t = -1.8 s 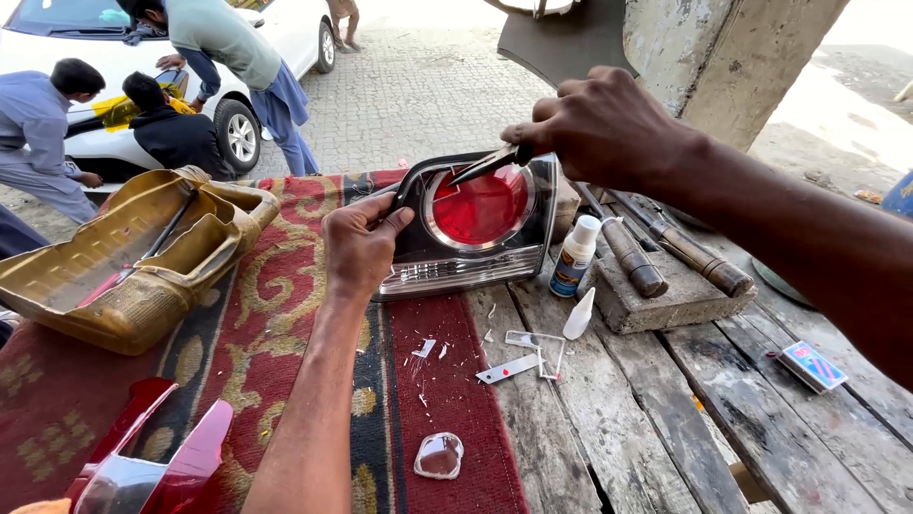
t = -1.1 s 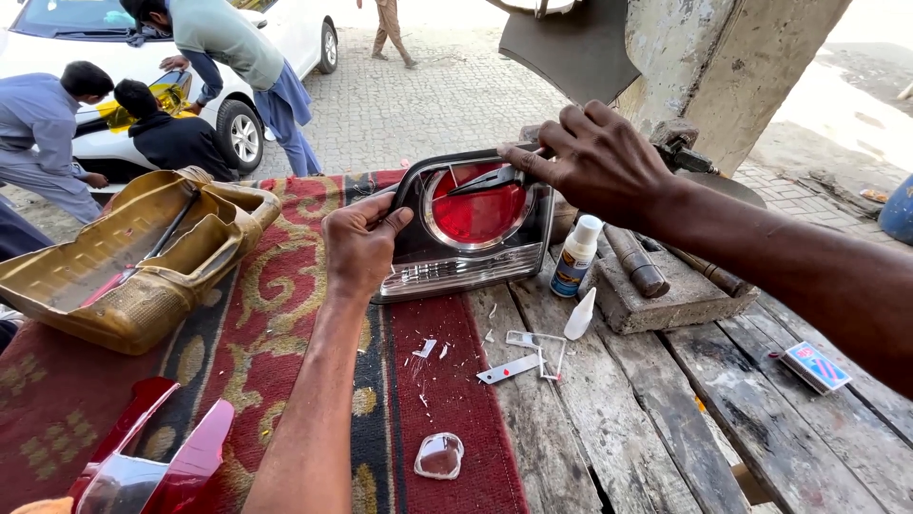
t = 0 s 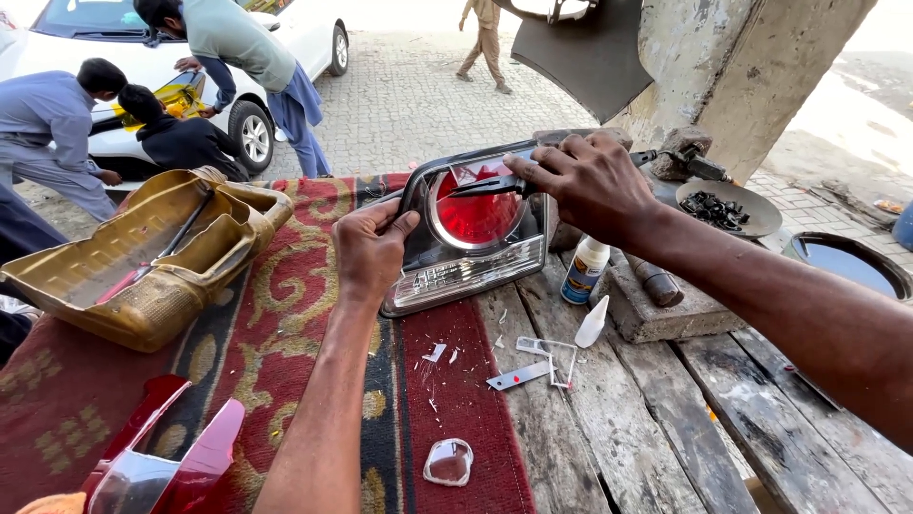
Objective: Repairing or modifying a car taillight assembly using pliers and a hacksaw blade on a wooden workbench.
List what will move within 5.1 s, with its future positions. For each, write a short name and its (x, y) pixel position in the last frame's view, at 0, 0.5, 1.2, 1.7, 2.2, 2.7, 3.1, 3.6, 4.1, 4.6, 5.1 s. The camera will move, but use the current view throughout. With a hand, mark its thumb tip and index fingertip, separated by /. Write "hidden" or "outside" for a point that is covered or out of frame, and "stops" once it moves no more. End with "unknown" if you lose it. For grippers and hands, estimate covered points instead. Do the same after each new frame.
red-and-black needle-nose pliers: (519, 184) (523, 185) (521, 184) (529, 187) (492, 208) (497, 229) (494, 233) (485, 256) (475, 255) (470, 254) (529, 170)
left hand: (421, 207)/(410, 194) (424, 211)/(413, 195) (428, 210)/(419, 193) (434, 209)/(422, 193) (426, 205)/(413, 192) (426, 203)/(414, 189) (420, 202)/(410, 184) (418, 200)/(410, 185) (419, 199)/(411, 183) (421, 199)/(411, 183) (396, 204)/(390, 186)
right hand: (549, 181)/(513, 160) (543, 182)/(515, 164) (550, 177)/(518, 161) (544, 194)/(526, 166) (476, 213)/(475, 229) (488, 241)/(480, 245) (480, 244)/(475, 259) (476, 266)/(453, 275) (474, 262)/(438, 269) (465, 258)/(432, 266) (543, 188)/(533, 157)

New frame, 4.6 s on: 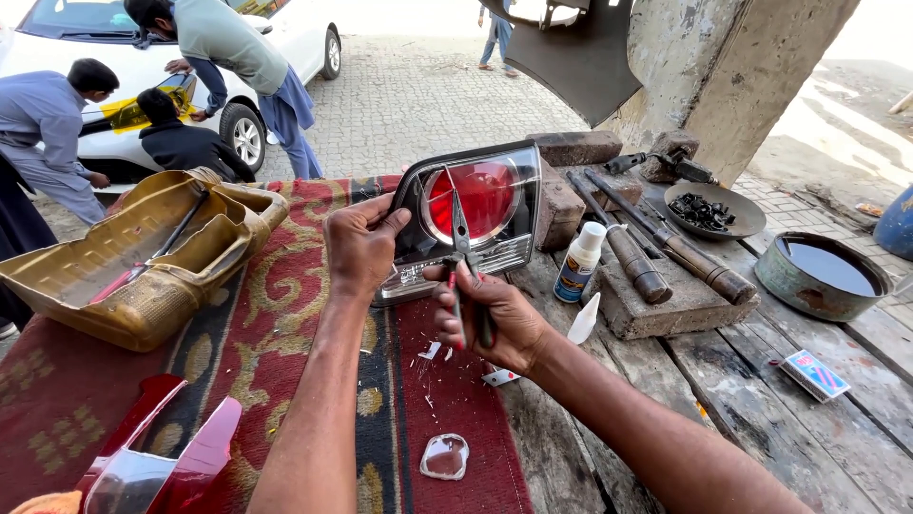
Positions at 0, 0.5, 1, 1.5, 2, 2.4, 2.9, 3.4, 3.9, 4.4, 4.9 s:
red-and-black needle-nose pliers: (464, 260) (522, 177) (514, 166) (541, 165) (537, 170) (543, 169) (548, 173) (535, 189) (527, 199) (521, 185) (514, 196)
left hand: (415, 205)/(406, 189) (390, 210)/(384, 192) (398, 206)/(391, 183) (420, 196)/(410, 173) (405, 196)/(400, 171) (412, 191)/(416, 182) (412, 183)/(409, 168) (407, 177)/(405, 162) (403, 176)/(401, 158) (409, 177)/(408, 159) (398, 176)/(399, 161)
right hand: (460, 263)/(427, 272) (536, 195)/(526, 164) (562, 153)/(498, 140) (591, 144)/(525, 129) (584, 150)/(520, 135) (589, 143)/(522, 136) (590, 173)/(552, 137) (566, 195)/(526, 168) (538, 216)/(515, 181) (547, 178)/(516, 156) (544, 201)/(546, 180)

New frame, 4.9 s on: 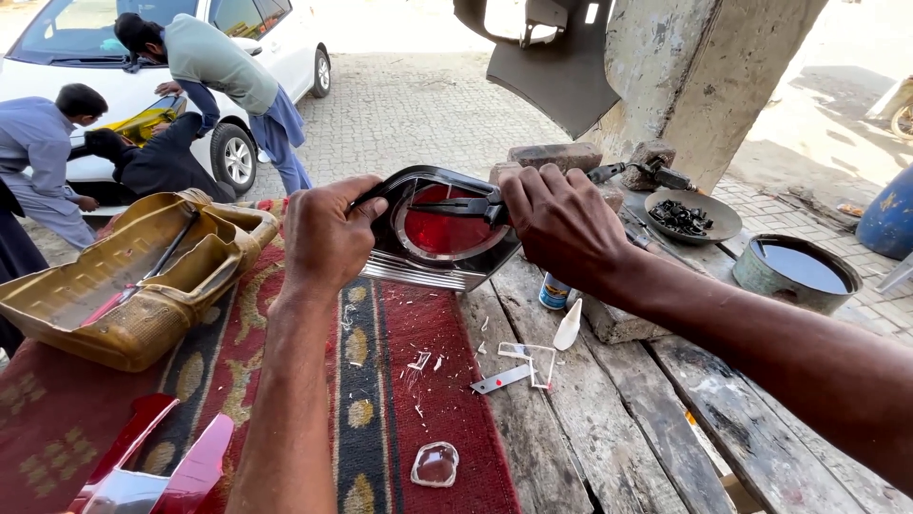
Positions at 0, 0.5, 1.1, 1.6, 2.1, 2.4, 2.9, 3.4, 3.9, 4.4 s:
red-and-black needle-nose pliers: (491, 208) (491, 205) (481, 218) (471, 221) (489, 213) (499, 203) (513, 201) (518, 210) (515, 214) (502, 233)
right hand: (519, 212)/(520, 192) (530, 204)/(525, 194) (482, 249)/(477, 231) (455, 239)/(463, 251) (483, 237)/(489, 252) (491, 225)/(511, 244) (506, 227)/(523, 239) (510, 234)/(523, 253) (511, 240)/(516, 256) (497, 255)/(497, 269)

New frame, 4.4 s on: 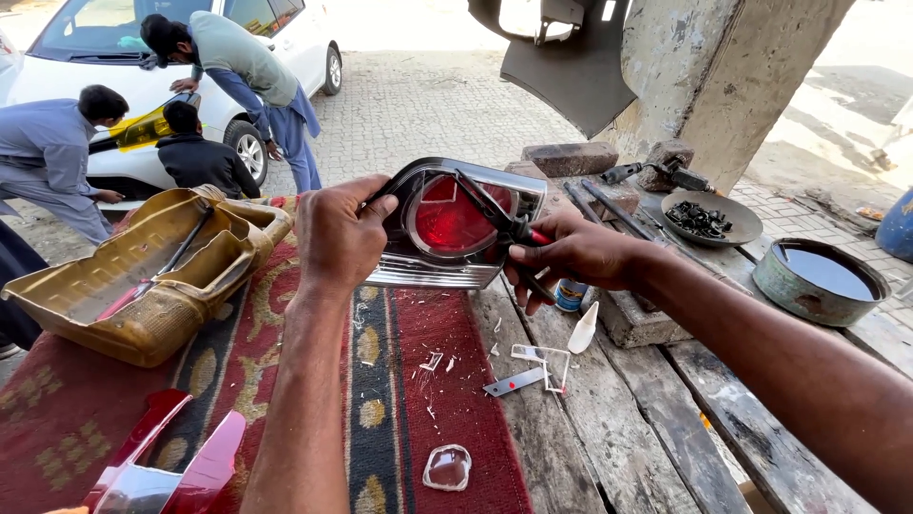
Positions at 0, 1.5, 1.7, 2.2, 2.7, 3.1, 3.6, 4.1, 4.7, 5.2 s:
car taillight with round red lens: (449, 230) (435, 228) (436, 242) (481, 184) (467, 176) (463, 181) (447, 202) (449, 190) (438, 127) (429, 125)
red-and-black needle-nose pliers: (516, 234) (453, 302) (463, 340) (472, 363) stops
clear square plastic piece: hidden hidden hidden (383, 260) (418, 383) stops
left hand: (390, 191)/(388, 174) (388, 199)/(379, 188) (406, 221)/(386, 208) (393, 188)/(395, 199) (333, 181)/(295, 193) (419, 180)/(390, 194) (356, 190)/(347, 201) (354, 194)/(356, 203) (376, 176)/(400, 143) (372, 170)/(402, 145)
right hand: (510, 256)/(509, 271) (438, 323)/(450, 343) (467, 365)/(470, 347) (470, 209)/(491, 208) (462, 208)/(503, 199) (451, 224)/(499, 188) (436, 231)/(496, 201) (437, 228)/(493, 181) (577, 21)/outside (417, 249)/(419, 128)

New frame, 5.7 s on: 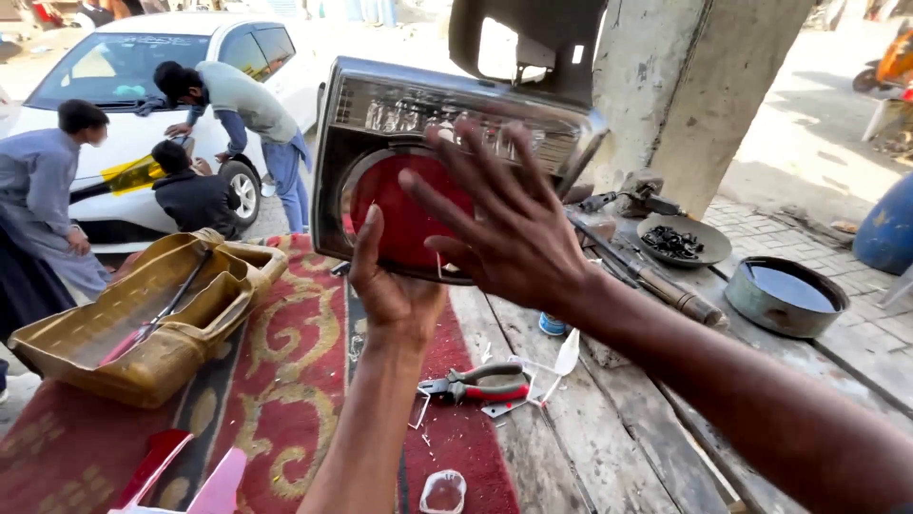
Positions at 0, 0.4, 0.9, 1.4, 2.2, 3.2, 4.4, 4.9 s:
car taillight with round red lens: (435, 171) (426, 186) (425, 181) (443, 201) (441, 159) (442, 265) (452, 291) (456, 290)
left hand: (380, 212)/(396, 180) (373, 217)/(393, 185) (372, 220)/(373, 183) (337, 206)/(370, 187) (343, 206)/(380, 226) (424, 247)/(398, 239) (415, 252)/(413, 244) (427, 253)/(422, 242)
right hand: (421, 245)/(406, 176) (410, 222)/(411, 148) (455, 166)/(527, 69) (491, 206)/(500, 174) (450, 208)/(488, 132) (483, 227)/(486, 249) (462, 274)/(478, 215) (466, 279)/(479, 218)

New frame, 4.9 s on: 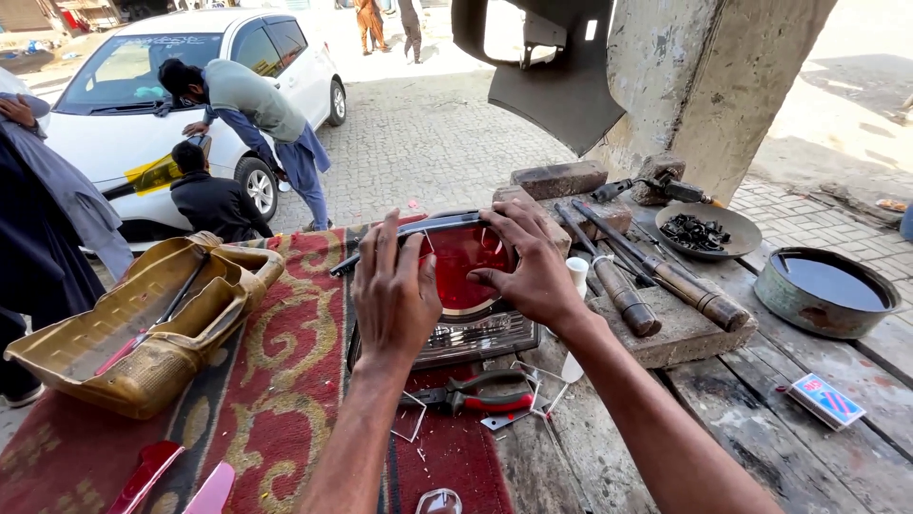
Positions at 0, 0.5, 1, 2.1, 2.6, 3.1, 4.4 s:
clear square plastic piece: (408, 417) (408, 417) (408, 417) (408, 417) (408, 417) (408, 417) (401, 435)
left hand: (424, 254)/(420, 242) (413, 253)/(408, 242) (409, 250)/(408, 253) (385, 242)/(390, 231) (392, 243)/(388, 232) (434, 256)/(398, 227) (387, 232)/(403, 242)
right hand: (469, 280)/(482, 215) (470, 280)/(482, 216) (470, 281)/(482, 217) (468, 283)/(478, 218) (469, 286)/(479, 219) (470, 285)/(480, 217) (392, 426)/(384, 423)

